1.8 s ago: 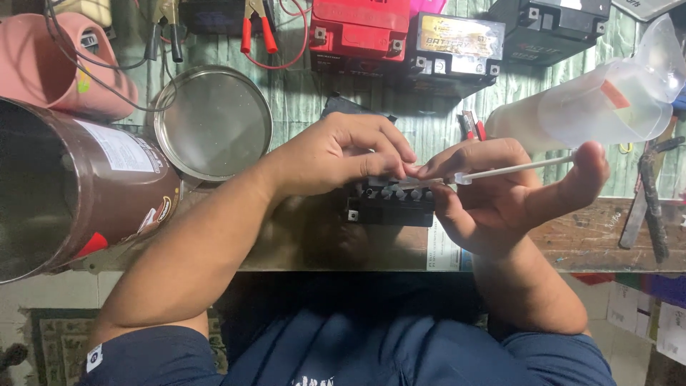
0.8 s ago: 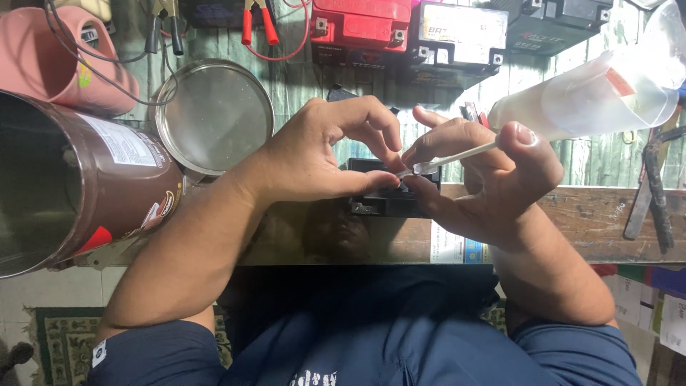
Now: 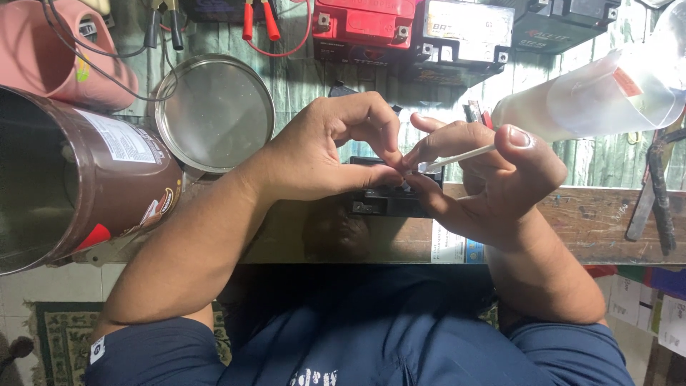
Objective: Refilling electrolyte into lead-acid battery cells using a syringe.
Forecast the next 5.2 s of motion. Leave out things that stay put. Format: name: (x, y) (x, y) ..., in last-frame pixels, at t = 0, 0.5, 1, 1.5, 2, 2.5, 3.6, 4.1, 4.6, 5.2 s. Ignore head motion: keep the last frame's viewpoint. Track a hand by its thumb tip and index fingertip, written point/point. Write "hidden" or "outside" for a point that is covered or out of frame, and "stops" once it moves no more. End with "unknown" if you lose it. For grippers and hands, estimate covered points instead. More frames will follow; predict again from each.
thin clear syringe with white plunger: (426, 167) (426, 167) (424, 168) (422, 169) (421, 169) (420, 169) (418, 169) (426, 167) (501, 173) outside
left hand: (399, 176)/(393, 149) (399, 179)/(392, 149) (398, 176)/(393, 149) (397, 178)/(393, 149) (397, 177)/(393, 148) (397, 178)/(393, 149) (399, 179)/(394, 150) (403, 177)/(398, 147) (471, 189)/(483, 151) outside
right hand: (405, 171)/(499, 148) (404, 173)/(495, 144) (404, 172)/(491, 147) (404, 178)/(479, 141) (403, 178)/(458, 148) (405, 178)/(446, 152) (400, 179)/(433, 164) (407, 174)/(446, 158) (500, 187)/(525, 165) outside

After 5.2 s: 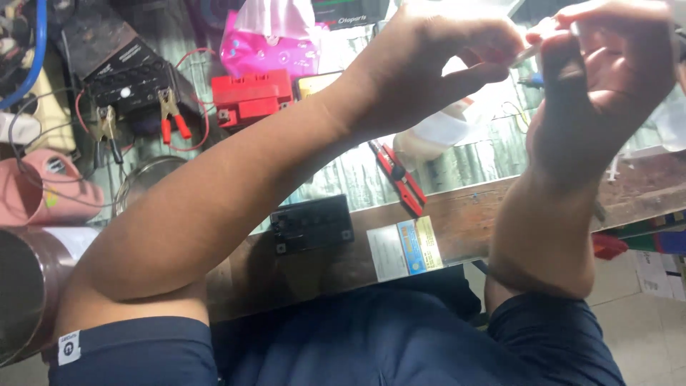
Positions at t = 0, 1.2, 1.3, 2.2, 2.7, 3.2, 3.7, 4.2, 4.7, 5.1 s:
thin clear syringe with white plunger: (530, 51) (468, 66) (468, 66) (473, 72) (472, 75) stops
left hand: (507, 74)/(516, 57) (467, 75)/(460, 70) (469, 76)/(459, 71) (476, 80)/(466, 76) (475, 85)/(464, 76) (476, 86)/(466, 79) (475, 90)/(460, 81) stops
right hand: (556, 29)/(571, 25) (476, 59)/(484, 66) (476, 58)/(484, 67) (477, 60)/(490, 61) (475, 64)/(491, 63) (476, 67)/(485, 60) (478, 65)/(491, 60) (486, 60)/(497, 56) (490, 61)/(499, 54) (496, 63)/(500, 54)

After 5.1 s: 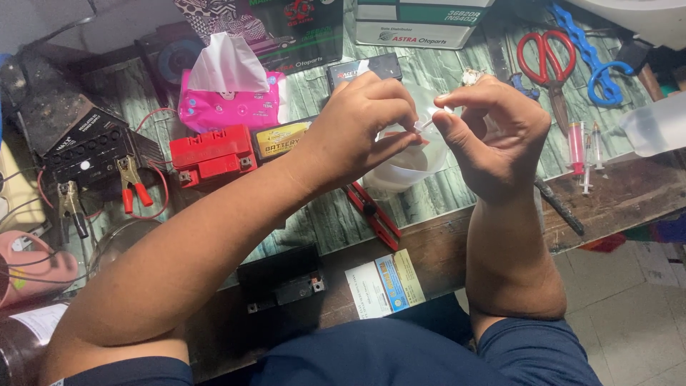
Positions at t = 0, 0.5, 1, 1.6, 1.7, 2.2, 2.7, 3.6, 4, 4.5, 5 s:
thin clear syringe with white plunger: (418, 128) (418, 128) (418, 130) (420, 127) (420, 128) (420, 129) (420, 130) (421, 131) (421, 132) (420, 132) (425, 98)
left hand: (423, 142)/(409, 132) (422, 141)/(410, 132) (422, 143)/(410, 133) (423, 142)/(412, 134) (423, 142)/(410, 134) (421, 142)/(411, 137) (422, 142)/(409, 138) (423, 143)/(409, 138) (422, 143)/(410, 139) (424, 145)/(408, 142) (431, 119)/(419, 111)
right hand: (436, 115)/(441, 105) (441, 113)/(441, 100) (439, 117)/(450, 108) (449, 109)/(447, 96) (448, 108)/(446, 95) (453, 107)/(454, 95) (460, 106)/(465, 96) (473, 105)/(479, 94) (475, 104)/(484, 94) (468, 107)/(481, 87) (528, 128)/(526, 65)

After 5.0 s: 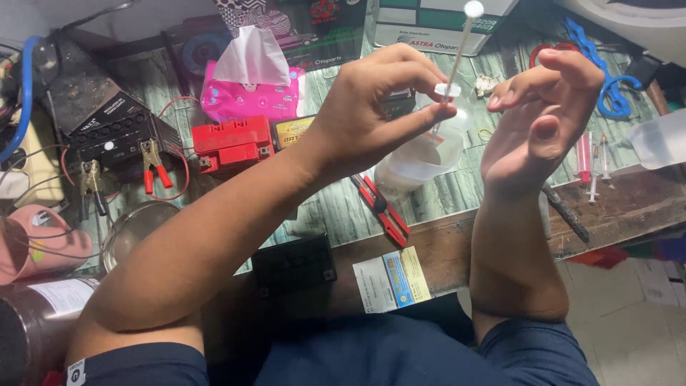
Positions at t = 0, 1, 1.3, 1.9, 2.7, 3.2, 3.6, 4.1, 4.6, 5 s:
thin clear syringe with white plunger: (447, 91) (308, 246) (315, 239) (304, 251) (304, 251) (292, 250) (286, 250) (284, 249) (275, 255) (265, 259)
left hand: (452, 112)/(441, 104) (293, 269)/(277, 267) (295, 262)/(287, 260) (291, 266)/(277, 268) (293, 264)/(274, 265) (284, 265)/(277, 264) (276, 262)/(271, 261) (277, 263)/(272, 262) (272, 268)/(258, 266) (264, 270)/(245, 272)
right hand: (544, 123)/(543, 66) (315, 264)/(372, 198) (421, 164)/(301, 208) (308, 262)/(354, 239) (309, 261)/(343, 239) (297, 256)/(326, 241) (296, 246)/(325, 231) (289, 251)/(319, 229) (284, 265)/(290, 253) (278, 257)/(286, 246)

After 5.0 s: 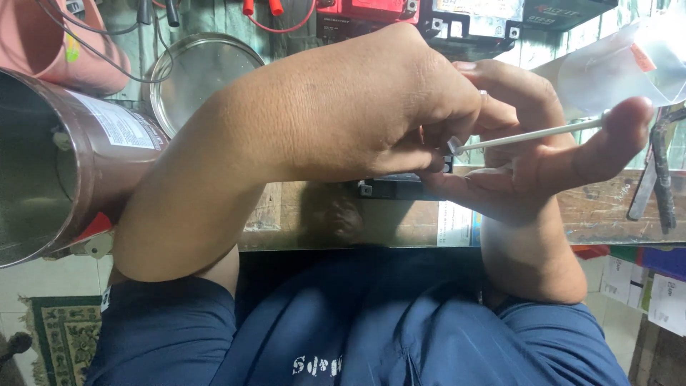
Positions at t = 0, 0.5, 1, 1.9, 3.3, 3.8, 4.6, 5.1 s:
thin clear syringe with white plunger: (456, 148) (446, 151) (437, 150) (441, 150) (470, 153) (451, 155) stops
left hand: (436, 163)/(426, 158) (423, 160)/(428, 160) (415, 159)/(424, 159) (422, 157)/(427, 160) (451, 157)/(438, 164) (436, 157)/(439, 164) (432, 157)/(434, 165) (436, 164)/(434, 161)
right hand: (417, 155)/(641, 125) (406, 180)/(597, 119) (395, 166)/(568, 121) (397, 166)/(566, 121) (422, 182)/(611, 130) (421, 183)/(564, 127) (411, 176)/(550, 129) (411, 177)/(543, 140)

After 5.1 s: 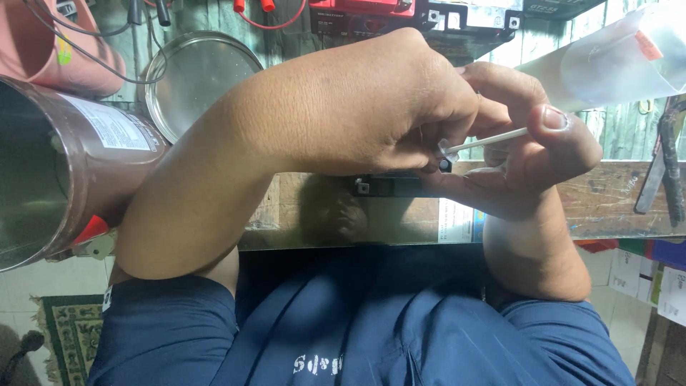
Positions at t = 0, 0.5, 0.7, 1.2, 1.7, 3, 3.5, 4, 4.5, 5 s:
thin clear syringe with white plunger: (447, 150) (446, 149) (447, 150) (447, 148) (447, 147) (448, 145) (447, 145) (455, 134) (487, 44) outside
small black battery with open cells: (399, 184) (399, 184) (399, 184) (399, 184) (399, 184) (399, 184) (399, 184) (399, 184) (402, 167) (398, 129)
left hand: (433, 159)/(430, 157) (432, 157)/(430, 158) (433, 157)/(429, 156) (435, 157)/(432, 159) (432, 161)/(431, 157) (434, 159)/(417, 149) (430, 155)/(416, 152) (440, 154)/(435, 146) (475, 86)/(483, 48) outside
right hand: (408, 173)/(540, 132) (412, 174)/(528, 134) (415, 170)/(524, 134) (416, 169)/(518, 135) (413, 159)/(508, 134) (421, 163)/(481, 132) (419, 161)/(465, 134) (429, 178)/(485, 108) (430, 206)/(432, 123) (419, 164)/(428, 95)

